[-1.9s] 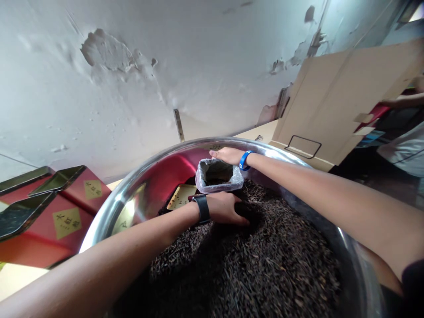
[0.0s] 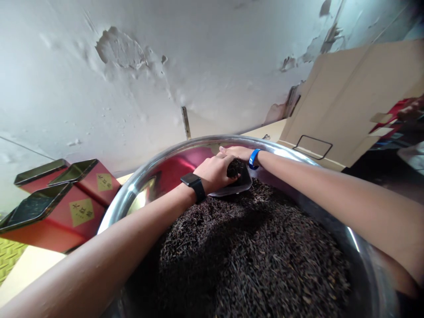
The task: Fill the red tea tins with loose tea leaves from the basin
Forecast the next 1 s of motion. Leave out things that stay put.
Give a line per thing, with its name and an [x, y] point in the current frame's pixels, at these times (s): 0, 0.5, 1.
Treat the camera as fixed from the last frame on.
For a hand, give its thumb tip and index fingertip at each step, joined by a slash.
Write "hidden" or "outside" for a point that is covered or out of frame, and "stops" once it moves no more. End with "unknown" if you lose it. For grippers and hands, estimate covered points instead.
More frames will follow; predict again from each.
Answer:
left hand: [239, 175]/[236, 163] [232, 177]/[236, 166] [229, 177]/[236, 168]

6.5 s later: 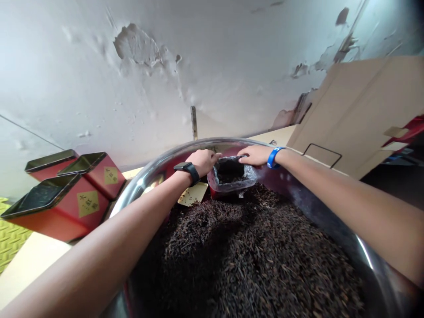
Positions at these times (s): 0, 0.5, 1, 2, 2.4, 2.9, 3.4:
red tea tin with plastic liner: [231, 178] [229, 171] [229, 164] [231, 175] [230, 172] [231, 176] hidden
left hand: [222, 155]/[213, 164] [213, 154]/[210, 161] [211, 151]/[211, 157] [215, 162]/[215, 164] stops
right hand: [238, 162]/[238, 163] [246, 150]/[242, 154] [246, 147]/[243, 152] [247, 160]/[243, 165] [242, 156]/[234, 156] [247, 162]/[242, 166] [213, 195]/[201, 187]

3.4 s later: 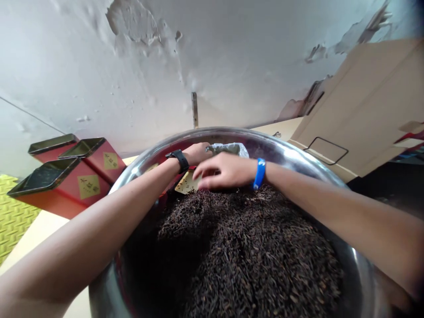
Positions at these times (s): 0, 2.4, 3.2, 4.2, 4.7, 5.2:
handful of dark tea leaves: hidden [230, 154] [222, 161] [221, 160] [225, 158] hidden
right hand: [204, 184]/[194, 176] [228, 168]/[216, 156] [221, 168]/[217, 163] [218, 164]/[216, 161] [217, 161]/[224, 162] [220, 157]/[217, 158]

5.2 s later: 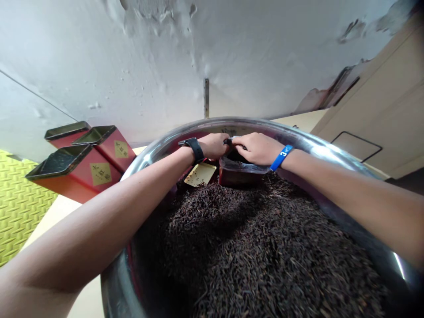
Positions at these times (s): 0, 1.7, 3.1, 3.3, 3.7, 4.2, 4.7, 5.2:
red tea tin with plastic liner: [242, 171] [247, 157] [244, 160] [244, 160] [244, 161] [245, 158] stops
right hand: [237, 148]/[232, 150] [208, 206]/[204, 199] unknown

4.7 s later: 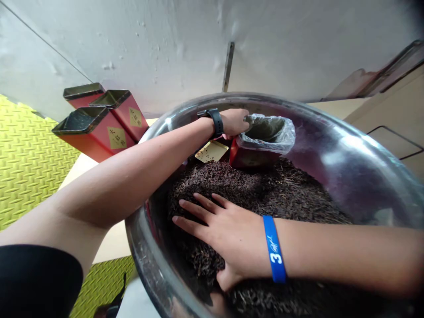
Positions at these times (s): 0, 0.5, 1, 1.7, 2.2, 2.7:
right hand: [216, 287]/[175, 219] [240, 196]/[224, 185] [227, 240]/[201, 238] [264, 265]/[260, 276] [246, 262]/[219, 263] [222, 224]/[205, 214]

